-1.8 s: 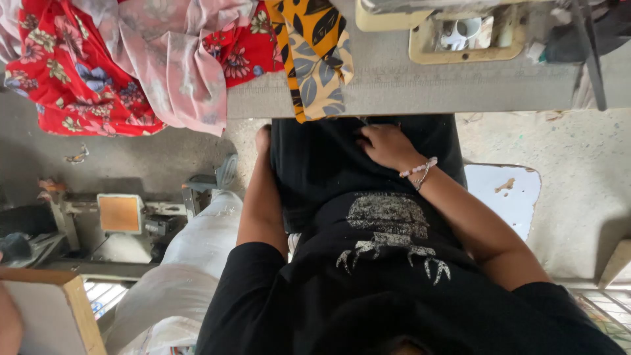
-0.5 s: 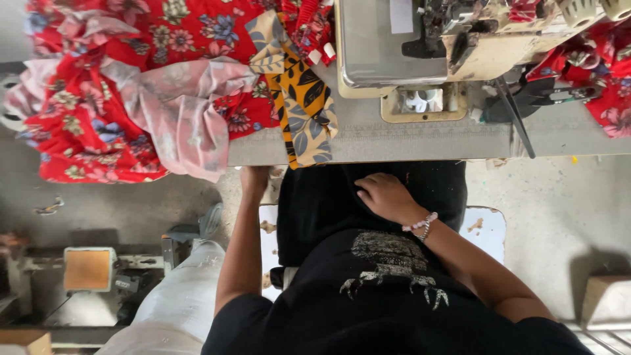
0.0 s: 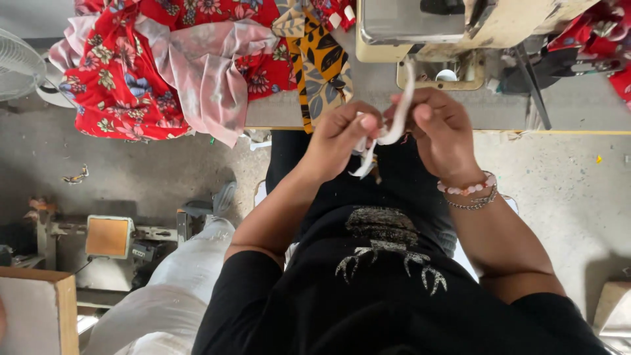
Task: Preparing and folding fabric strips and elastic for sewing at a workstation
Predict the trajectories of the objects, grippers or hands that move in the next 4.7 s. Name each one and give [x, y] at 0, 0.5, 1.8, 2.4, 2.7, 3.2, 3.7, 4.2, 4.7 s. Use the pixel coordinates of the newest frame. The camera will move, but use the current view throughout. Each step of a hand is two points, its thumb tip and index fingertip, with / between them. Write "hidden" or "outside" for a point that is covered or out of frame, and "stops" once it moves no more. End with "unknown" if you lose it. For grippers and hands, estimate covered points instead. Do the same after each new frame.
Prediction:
orange leaf-print fabric strip: [321, 64] [309, 58] [399, 109] [411, 89] [416, 111] [411, 93] [418, 105] [412, 121] [391, 96]
white elastic strip: [402, 108] [455, 76] [426, 77] [436, 79] [433, 96] [414, 71] [429, 82] [435, 66] [414, 92]
white elastic strip: [366, 161] hidden [314, 72] stops
left hand: [373, 117]/[380, 132] [237, 4]/outside [419, 85]/[404, 60] [431, 105]/[413, 83] [440, 113]/[423, 96] [426, 89]/[428, 76] [447, 88]/[451, 78] [441, 63]/[448, 58] [429, 21]/[422, 12]
right hand: [420, 105]/[406, 100] [462, 74]/[467, 71] [427, 85]/[431, 77] [434, 90]/[444, 82] [454, 93]/[441, 82] [419, 110]/[440, 80] [438, 107]/[450, 89] [441, 94]/[470, 96] [420, 56]/[434, 59]

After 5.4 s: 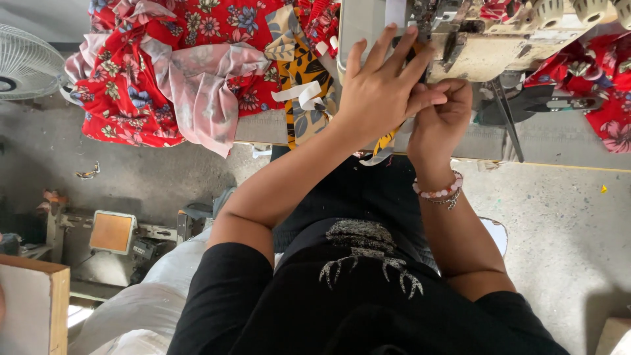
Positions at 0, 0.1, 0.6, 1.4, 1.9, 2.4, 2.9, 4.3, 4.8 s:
orange leaf-print fabric strip: [388, 138] [388, 135] [411, 77] [392, 108] [394, 112] [388, 125] [395, 133] [389, 143] [406, 141]
white elastic strip: [404, 113] [406, 112] [413, 108] [426, 87] [422, 91] [418, 117] [397, 159] [399, 129] [391, 226]
left hand: [446, 92]/[430, 49] [444, 91]/[432, 47] [398, 141]/[389, 114] [365, 160]/[364, 161] [375, 169]/[371, 167] [376, 176]/[368, 173] [372, 179]/[370, 192] [405, 177]/[391, 177] [396, 162]/[392, 152]
right hand: [421, 87]/[436, 95] [422, 86]/[436, 93] [431, 86]/[441, 88] [445, 127]/[442, 123] [421, 112]/[426, 113] [411, 147]/[413, 162] [376, 210]/[376, 225] [391, 192]/[395, 190] [400, 222]/[396, 219]

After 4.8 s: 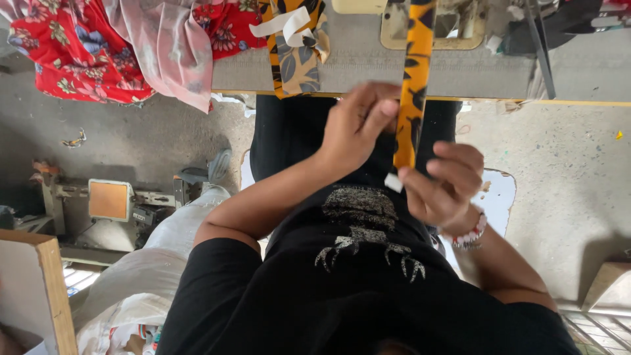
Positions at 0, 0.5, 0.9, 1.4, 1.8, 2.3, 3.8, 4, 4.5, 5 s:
orange leaf-print fabric strip: [414, 79] [420, 71] [430, 14] outside outside outside hidden hidden hidden hidden
orange leaf-print fabric strip: [294, 30] [294, 30] [294, 30] [294, 30] [294, 30] [294, 30] [294, 30] outside outside outside
white elastic strip: [394, 181] [400, 181] [409, 110] [424, 29] outside outside hidden hidden hidden hidden
white elastic strip: [285, 25] [285, 25] [285, 25] [285, 25] [285, 25] [285, 25] [285, 25] [285, 25] [290, 47] [295, 66]
left hand: [402, 106]/[397, 94] [424, 92]/[439, 38] [430, 71]/[444, 2] [427, 20]/outside outside outside [288, 7]/[290, 6] outside outside outside
right hand: [405, 177]/[401, 174] [412, 171]/[410, 169] [422, 102]/[420, 100] [432, 11]/[433, 14] outside outside [324, 46]/[319, 45] [317, 39]/[316, 30] [277, 29]/[273, 34] [308, 63]/[309, 58]

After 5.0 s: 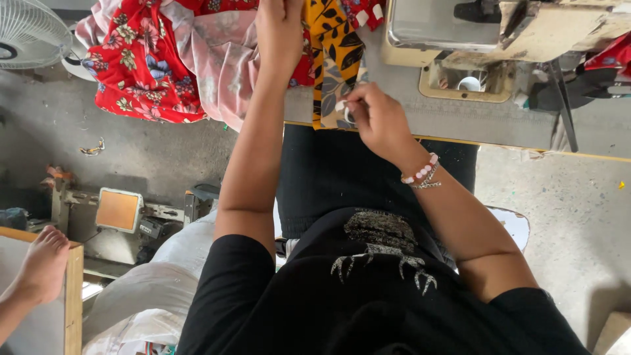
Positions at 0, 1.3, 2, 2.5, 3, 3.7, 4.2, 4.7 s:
orange leaf-print fabric strip: [333, 44] [402, 129] [419, 140] [415, 129] [420, 127] [413, 141] [416, 116] [401, 131]
white elastic strip: [343, 106] [425, 114] [442, 116] [431, 114] [443, 108] [433, 125] [410, 110] [405, 106]
left hand: outside [424, 140]/[436, 78] [425, 139]/[420, 130] [429, 117]/[426, 106] [430, 132]/[419, 120] [434, 147]/[429, 125] [420, 113]/[413, 106] [418, 106]/[410, 102]
right hand: [352, 104]/[353, 100] [424, 116]/[421, 109] [456, 101]/[452, 101] [435, 125]/[439, 108] [449, 108]/[453, 110] [429, 124]/[451, 112] [408, 128]/[429, 128] [409, 131]/[424, 113]

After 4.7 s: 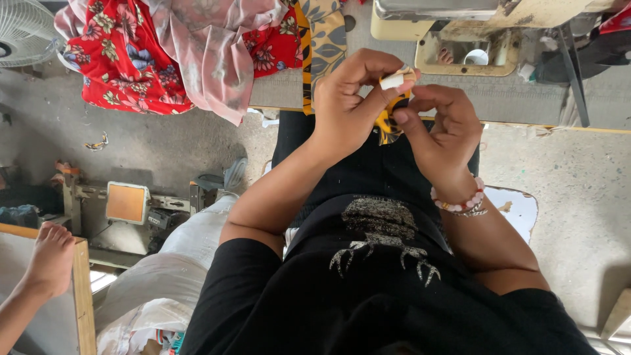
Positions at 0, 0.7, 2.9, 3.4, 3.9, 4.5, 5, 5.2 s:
orange leaf-print fabric strip: [392, 110] [404, 108] [410, 50] [406, 69] [460, 57] [465, 39] [454, 43] [449, 51]
white elastic strip: [392, 82] [407, 72] hidden [433, 32] hidden hidden [442, 97] [437, 105]
left hand: [408, 81]/[399, 77] [421, 73]/[413, 70] outside [452, 5]/outside [496, 55]/outside [492, 80]/outside [424, 102]/[419, 98] [412, 114]/[413, 110]
right hand: [402, 110]/[418, 89] [411, 114]/[441, 86] [420, 46]/[426, 57] [420, 49]/[426, 54] [467, 69]/[478, 80] [453, 62]/[468, 56] [442, 61]/[465, 45] [437, 77]/[457, 50]

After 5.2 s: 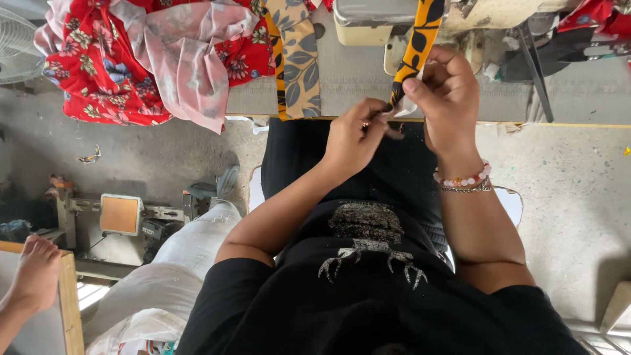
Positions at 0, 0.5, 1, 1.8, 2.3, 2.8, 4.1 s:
orange leaf-print fabric strip: [414, 54] [399, 91] [398, 101] [405, 107] [399, 105] [416, 114] [427, 29]
white elastic strip: [406, 106] [421, 70] [411, 110] [387, 183] [410, 84] [399, 209] hidden
left hand: [383, 116]/[385, 113] [375, 144]/[375, 126] [380, 163]/[366, 163] [404, 166]/[398, 155] [409, 146]/[401, 141] [391, 114]/[394, 101] [427, 69]/[430, 10]
right hand: [404, 80]/[422, 53] [408, 95]/[413, 92] [396, 169]/[386, 188] [378, 188]/[372, 203] [402, 166]/[420, 157] [401, 204]/[406, 200] [433, 57]/[427, 66]

